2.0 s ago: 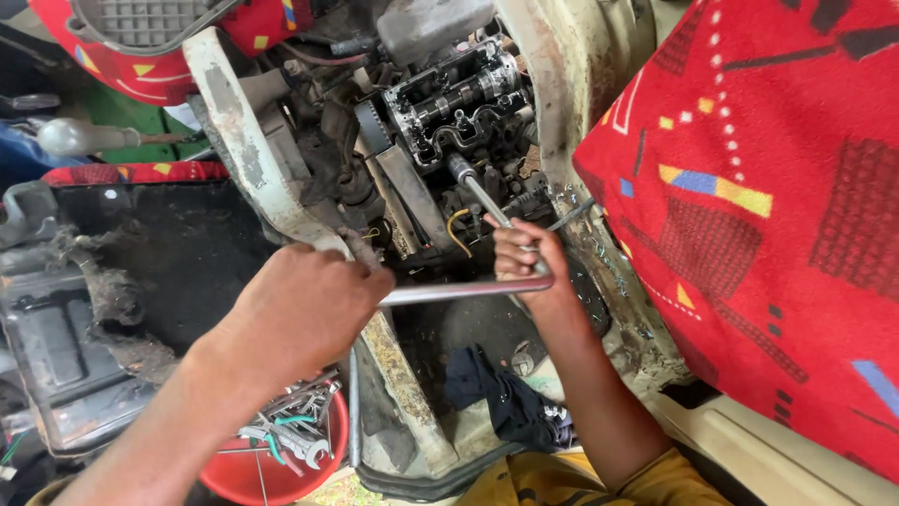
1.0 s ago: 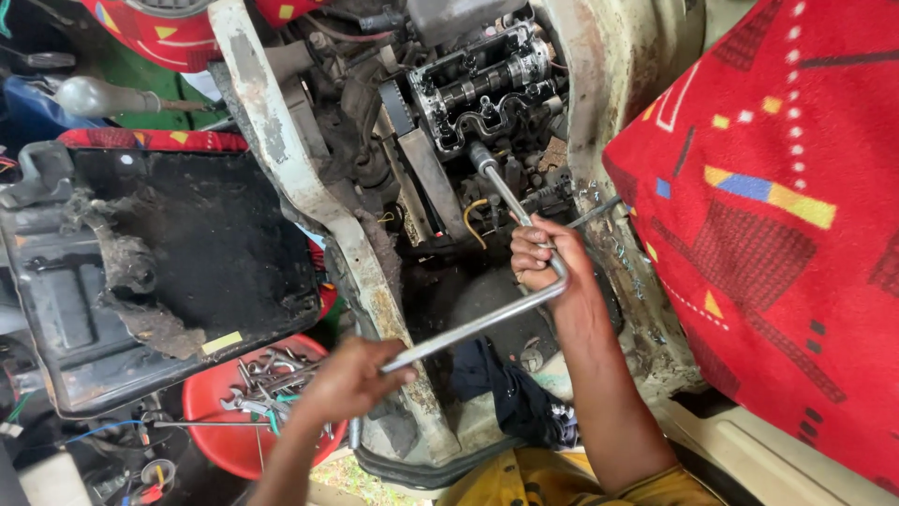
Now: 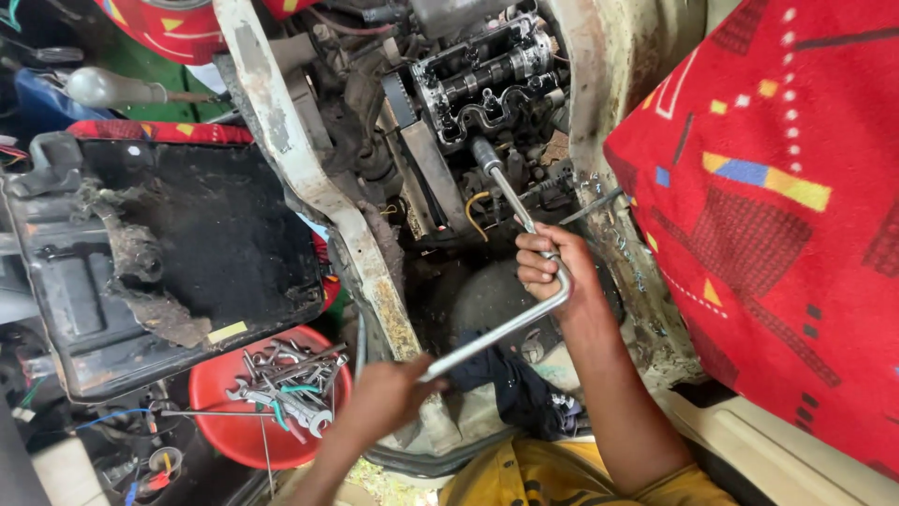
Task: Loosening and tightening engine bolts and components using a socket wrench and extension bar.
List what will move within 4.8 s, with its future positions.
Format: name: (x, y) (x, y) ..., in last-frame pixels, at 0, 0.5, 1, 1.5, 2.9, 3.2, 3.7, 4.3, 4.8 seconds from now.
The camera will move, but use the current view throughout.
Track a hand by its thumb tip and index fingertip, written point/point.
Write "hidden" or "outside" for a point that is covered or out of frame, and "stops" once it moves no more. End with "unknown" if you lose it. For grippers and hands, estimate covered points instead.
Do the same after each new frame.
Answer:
L-shaped steel socket wrench with extension bar: (555, 298) (560, 275) (550, 272) (548, 282) (552, 282) (558, 277) (574, 298) (549, 286) (596, 255)
left hand: (443, 385)/(435, 374) (384, 306)/(402, 279) (415, 325)/(406, 302) (447, 380)/(442, 374) (439, 362)/(422, 358) (515, 380)/(502, 378) (479, 383)/(472, 370) (424, 261)/(435, 233) (540, 156)/(539, 144)
right hand: (539, 225)/(528, 223) (547, 206)/(511, 198) (531, 204)/(505, 200) (532, 222)/(517, 221) (542, 219)/(524, 216) (535, 225)/(521, 212) (556, 227)/(538, 214) (541, 231)/(511, 223) (571, 213)/(568, 227)

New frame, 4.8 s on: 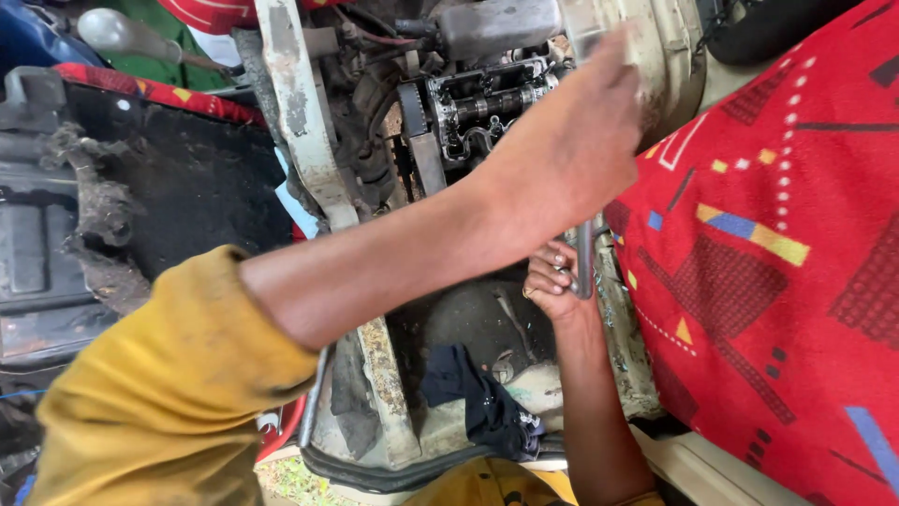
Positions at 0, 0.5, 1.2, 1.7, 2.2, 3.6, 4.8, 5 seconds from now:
L-shaped steel socket wrench with extension bar: (584, 275) (542, 289) (534, 305) (539, 303) (545, 298) (515, 318) (581, 280) (561, 283)
left hand: (558, 172)/(559, 161) (409, 318)/(398, 300) (412, 365)/(407, 351) (411, 364)/(410, 357) (461, 387)/(454, 386) (514, 423)/(509, 428) (527, 190)/(555, 159) (580, 170)/(603, 137)
right hand: (560, 235)/(556, 248) (530, 224)/(508, 219) (522, 234)/(505, 232) (529, 231)/(508, 227) (525, 235)/(515, 231) (510, 242)/(504, 214) (554, 240)/(556, 254) (541, 252)/(529, 252)

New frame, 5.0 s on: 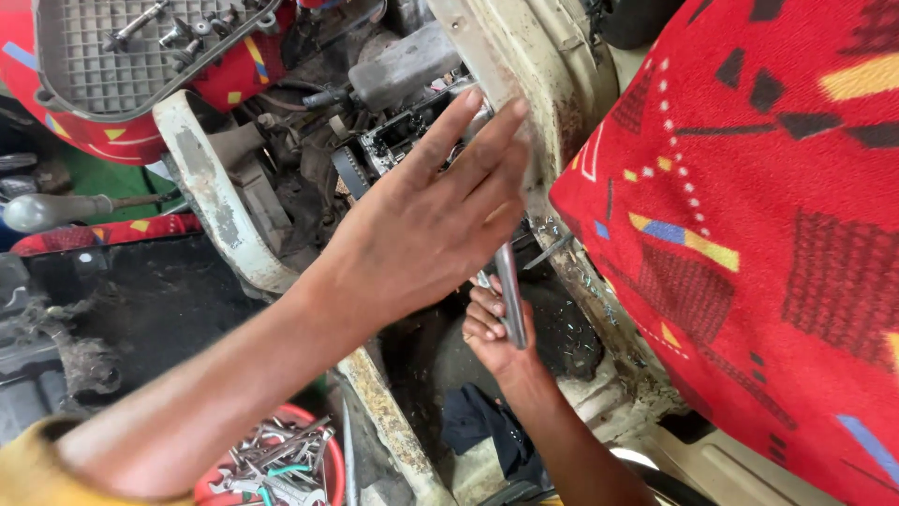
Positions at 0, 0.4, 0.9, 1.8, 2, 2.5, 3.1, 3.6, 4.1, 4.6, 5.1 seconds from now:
L-shaped steel socket wrench with extension bar: (515, 323) (529, 327) (523, 319) (547, 319) (552, 333) (515, 367) (529, 331) (551, 315) (511, 336) (519, 335) (540, 327)
left hand: (482, 225)/(494, 188) (511, 216)/(547, 177) (512, 203)/(513, 139) (565, 411)/(555, 439) (548, 441)/(537, 463) (341, 408)/(342, 399) (484, 191)/(494, 180) (562, 177)/(585, 157) (400, 373)/(339, 327) (422, 424)/(387, 442) (561, 424)/(556, 449)
right hand: (503, 284)/(492, 287) (500, 273)/(505, 292) (515, 285)/(466, 262) (504, 284)/(488, 263) (512, 293)/(494, 268) (512, 293)/(485, 290) (502, 277)/(475, 271) (507, 272)/(475, 267) (502, 265)/(473, 264) (497, 271)/(482, 274) (502, 288)/(492, 262)

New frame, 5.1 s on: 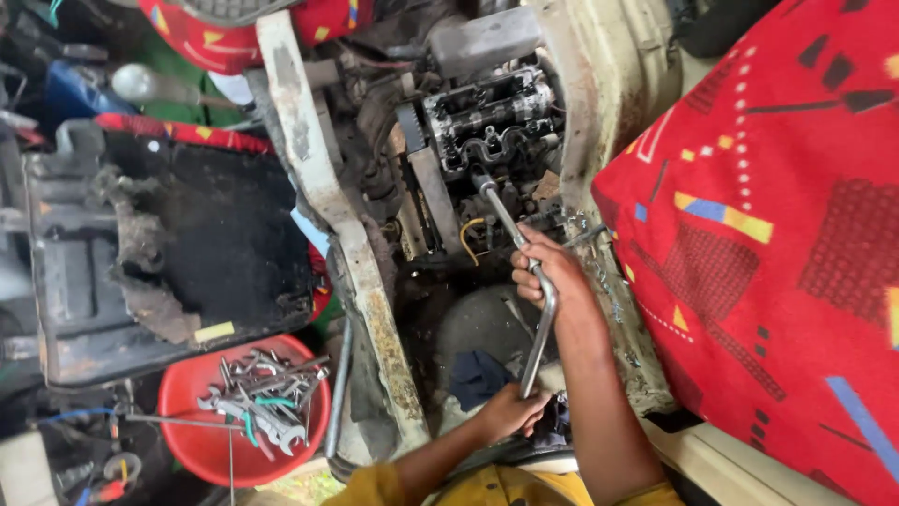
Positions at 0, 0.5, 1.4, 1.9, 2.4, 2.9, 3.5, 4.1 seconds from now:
L-shaped steel socket wrench with extension bar: (551, 298) (529, 301) (541, 303) (540, 319) (564, 279) (544, 301) (533, 309) (562, 304)
left hand: (548, 395)/(538, 417) (403, 310)/(386, 290) (471, 384)/(465, 390) (455, 394)/(446, 384) (427, 292)/(434, 278) (423, 321)/(425, 299) (418, 364)/(417, 355) (545, 387)/(544, 385)
right hand: (527, 251)/(521, 227) (530, 243)/(514, 239) (523, 236)/(523, 239) (526, 255)/(507, 230) (546, 231)/(550, 239) (542, 239)/(523, 230) (522, 243)/(507, 241) (532, 256)/(520, 229)

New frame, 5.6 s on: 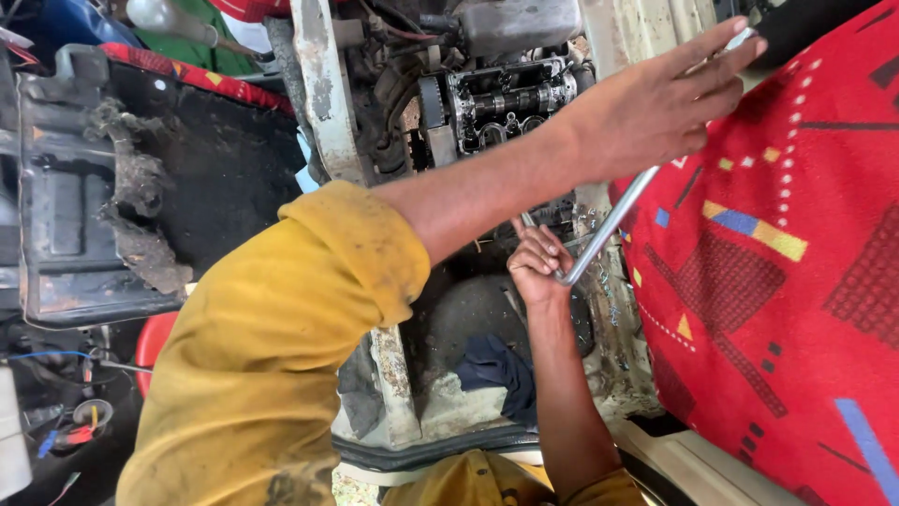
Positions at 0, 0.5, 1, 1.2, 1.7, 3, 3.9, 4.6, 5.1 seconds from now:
L-shaped steel socket wrench with extension bar: (575, 271) (548, 279) (548, 290) (560, 292) (570, 325) (598, 280) (548, 285) (542, 307) (565, 277)
left hand: (651, 139)/(668, 118) (475, 272)/(419, 224) (443, 338)/(402, 346) (516, 381)/(508, 397) (484, 402)/(483, 393) (649, 137)/(660, 131) (551, 398)/(544, 392) (399, 295)/(394, 288) (556, 149)/(561, 137)
right hand: (545, 226)/(514, 214) (545, 223)/(521, 216) (540, 234)/(521, 231) (545, 226)/(539, 225) (564, 261)/(547, 234) (565, 233)/(532, 215) (526, 239)/(520, 213) (545, 252)/(521, 235) (560, 252)/(516, 223)

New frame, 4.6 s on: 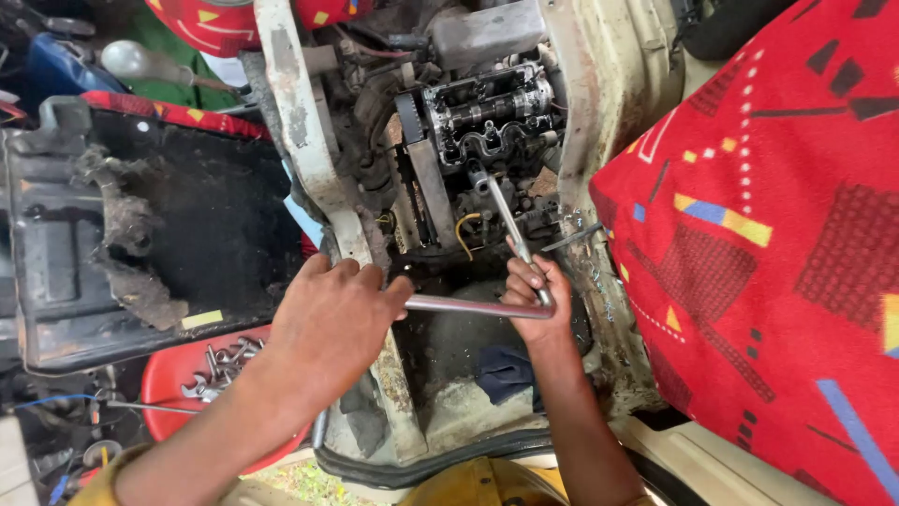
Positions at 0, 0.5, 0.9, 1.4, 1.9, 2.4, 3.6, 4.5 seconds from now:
L-shaped steel socket wrench with extension bar: (534, 312) (556, 281) (577, 285) (552, 278) (552, 294) (537, 287) (537, 283) (528, 344)
left hand: (389, 308)/(383, 301) (536, 156)/(540, 144) (572, 168)/(582, 168) (510, 191)/(508, 196) (481, 352)/(464, 327) (606, 353)/(608, 344) (505, 214)/(519, 224) (519, 308)/(531, 331)
right hand: (536, 256)/(511, 241) (551, 255)/(506, 228) (548, 244)/(533, 240) (535, 233)/(509, 224) (544, 244)/(530, 247) (518, 253)/(512, 228) (535, 292)/(538, 273) (539, 329)/(529, 343)

